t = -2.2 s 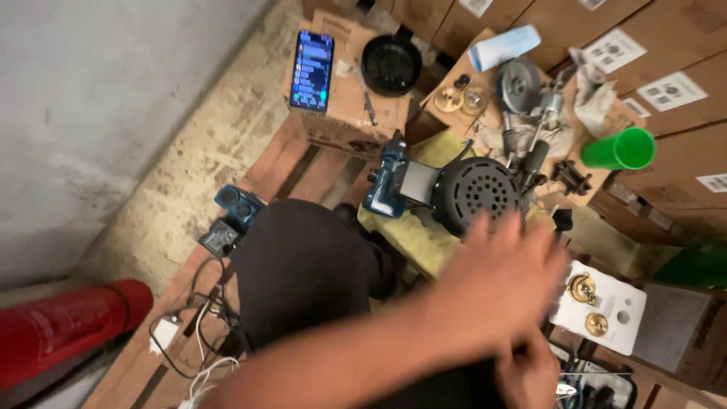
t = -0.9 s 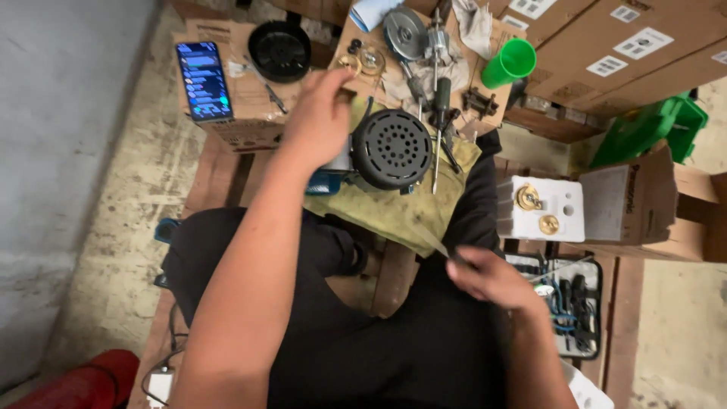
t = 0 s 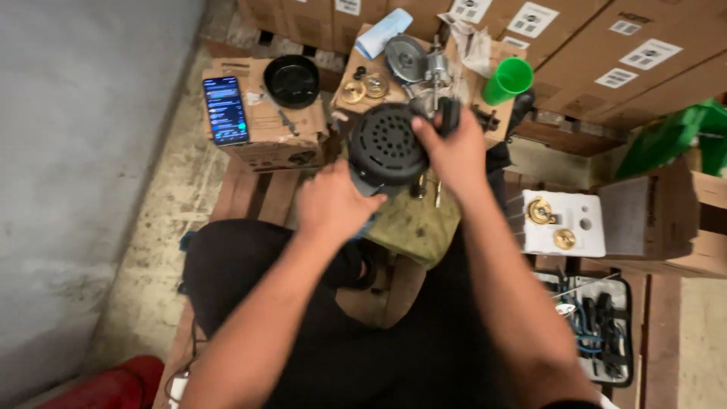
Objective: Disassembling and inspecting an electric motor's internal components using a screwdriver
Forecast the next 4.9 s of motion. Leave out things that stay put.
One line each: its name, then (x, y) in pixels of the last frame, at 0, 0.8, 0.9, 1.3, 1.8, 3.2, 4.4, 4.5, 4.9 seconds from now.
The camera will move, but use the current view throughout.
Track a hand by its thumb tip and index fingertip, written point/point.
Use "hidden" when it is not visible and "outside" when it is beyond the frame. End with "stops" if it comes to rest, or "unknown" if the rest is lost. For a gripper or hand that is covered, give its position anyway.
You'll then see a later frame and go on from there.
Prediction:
blue electric pump motor with black fan cover: (381, 161) (390, 170) (389, 173) stops
long screwdriver with black handle: (445, 105) (400, 89) (399, 94) (433, 243) (400, 256) stops
left hand: (381, 200)/(345, 176) (403, 223)/(369, 199) (400, 222)/(368, 204) (380, 165)/(372, 159) (418, 166)/(411, 120) stops
right hand: (414, 123)/(436, 125) (389, 121)/(403, 115) (389, 121)/(401, 113) (432, 247)/(428, 243) (395, 270)/(391, 273) (395, 264)/(399, 274) (396, 264)/(386, 270) stops

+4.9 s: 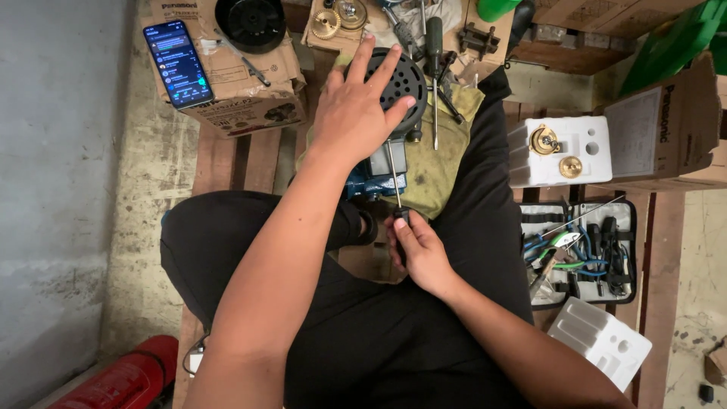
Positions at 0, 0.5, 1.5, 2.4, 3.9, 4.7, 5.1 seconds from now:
long screwdriver with black handle: (400, 207) (401, 207) (396, 209) (397, 208) (396, 210) (400, 209) (434, 157)
left hand: (409, 98)/(396, 48) (410, 97)/(397, 48) (410, 99)/(396, 49) (409, 100)/(395, 48) (409, 100)/(393, 49) (386, 61)/(358, 20) (297, 64)/(288, 66)
right hand: (398, 220)/(387, 227) (407, 218)/(384, 227) (402, 211)/(387, 224) (407, 213)/(386, 229) (395, 212)/(385, 233) (383, 217)/(396, 244) (405, 178)/(421, 194)

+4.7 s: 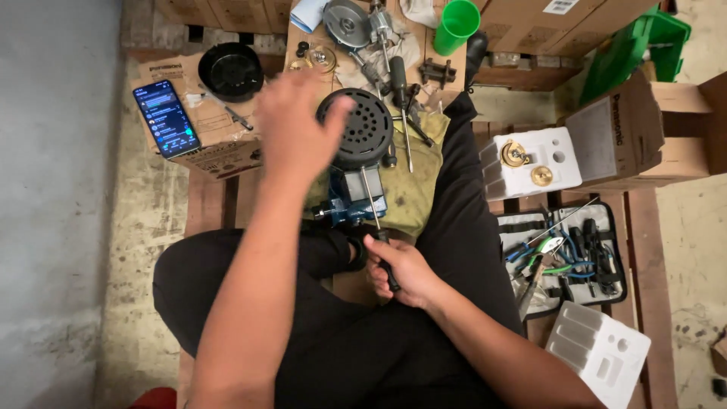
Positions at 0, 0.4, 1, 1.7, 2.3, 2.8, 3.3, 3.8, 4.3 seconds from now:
blue electric pump motor with black fan cover: (356, 153) (356, 153) (348, 165) (373, 152) (330, 169) (335, 177) (335, 178) (330, 177) (322, 173)
long screwdriver with black handle: (379, 231) (403, 179) (332, 74) (418, 65) (411, 149) (433, 151) (482, 129) (418, 102) (420, 87)
left hand: (349, 102)/(322, 70) (272, 111)/(265, 112) (349, 219)/(335, 202) (345, 218)/(328, 214) (265, 173)/(263, 170) (275, 183)/(277, 181) (310, 182)/(274, 160) (384, 150)/(389, 137) (387, 155)/(388, 151)
right hand: (365, 239)/(379, 264) (379, 201)/(395, 214) (322, 99)/(351, 93) (383, 89)/(402, 104) (385, 160)/(397, 170) (418, 170)/(425, 170) (483, 132)/(515, 103) (427, 86)/(440, 44) (420, 91)/(436, 51)

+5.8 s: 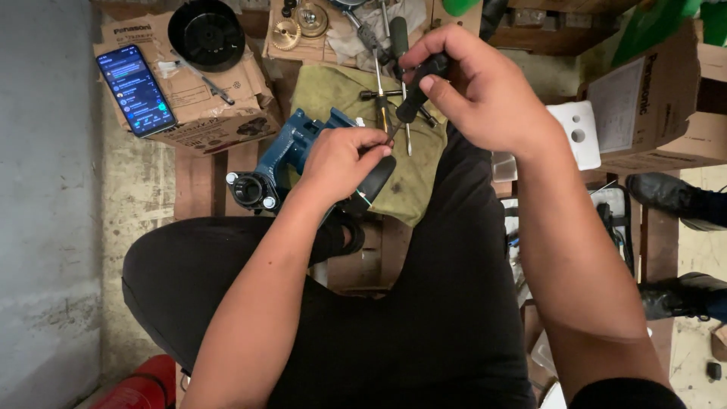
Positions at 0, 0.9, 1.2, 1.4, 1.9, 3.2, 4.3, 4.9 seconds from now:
long screwdriver with black handle: (406, 116) (402, 122) (413, 127) (409, 129) (408, 118) (452, 139) (397, 130) (394, 126)
left hand: (386, 148)/(389, 146) (387, 149)/(389, 147) (386, 153)/(390, 145) (383, 153)/(387, 148) (376, 157)/(372, 163) (373, 176)/(370, 159) (361, 207)/(359, 156) (366, 208)/(367, 163)
right hand: (425, 80)/(413, 60) (418, 111)/(418, 75) (409, 97)/(453, 86) (414, 129)/(420, 86) (419, 102)/(452, 88) (468, 139)/(457, 119) (394, 137)/(433, 125) (394, 136)/(412, 108)

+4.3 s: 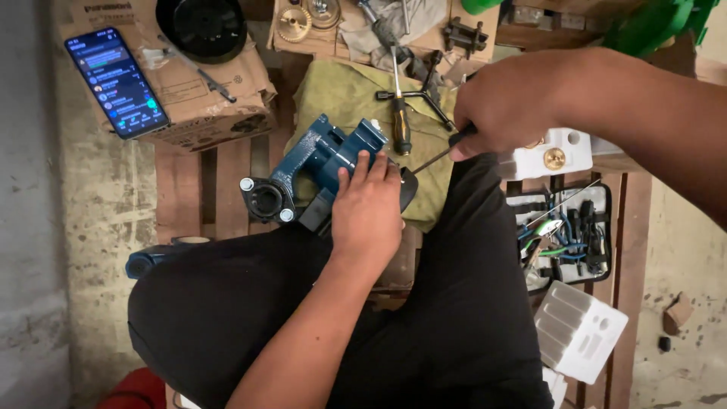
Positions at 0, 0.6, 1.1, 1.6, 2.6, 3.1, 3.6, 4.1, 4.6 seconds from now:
blue electric pump motor with black fan cover: (335, 175) (337, 178) (339, 179) (339, 182) (349, 181) (366, 174) (376, 173) (366, 157) (391, 175)
long screwdriver with black handle: (451, 148) (449, 143) (443, 133) (457, 156) (439, 153) (453, 145) (460, 147) (439, 146) (497, 88)
left hand: (393, 220)/(392, 168) (400, 222)/(402, 175) (404, 224)/(399, 173) (406, 224)/(398, 169) (327, 183)/(264, 189) (334, 155)/(300, 163) (349, 163)/(324, 158) (385, 198)/(381, 195) (386, 233)/(399, 208)
right hand: (452, 156)/(489, 143) (453, 155)/(466, 123) (446, 148)/(461, 112) (450, 169)/(486, 127) (406, 172)/(421, 173) (423, 156)/(430, 167) (428, 157)/(432, 170) (412, 162)/(419, 170) (451, 110)/(458, 122)

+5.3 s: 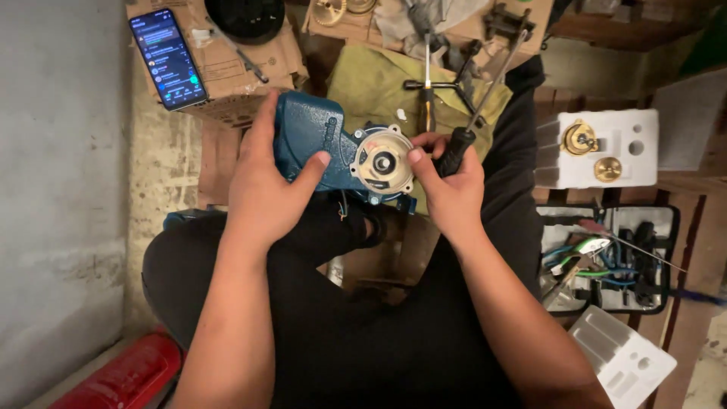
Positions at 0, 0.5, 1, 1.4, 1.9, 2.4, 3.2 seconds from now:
blue electric pump motor with black fan cover: (344, 153) (361, 146) (368, 132) stops
long screwdriver with black handle: (469, 130) (487, 134) (510, 134) (469, 119) (446, 118) stops
left hand: (327, 157)/(273, 89) (344, 138)/(297, 74) (337, 111)/(300, 67) (340, 111)/(302, 66) (337, 114)/(296, 72) (337, 115)/(294, 76) (337, 119)/(291, 78)
right hand: (414, 148)/(436, 155) (440, 148)/(448, 156) (467, 144)/(468, 152) (460, 139)/(460, 143) (437, 143)/(452, 131) (431, 147)/(451, 128) (432, 147)/(450, 129)

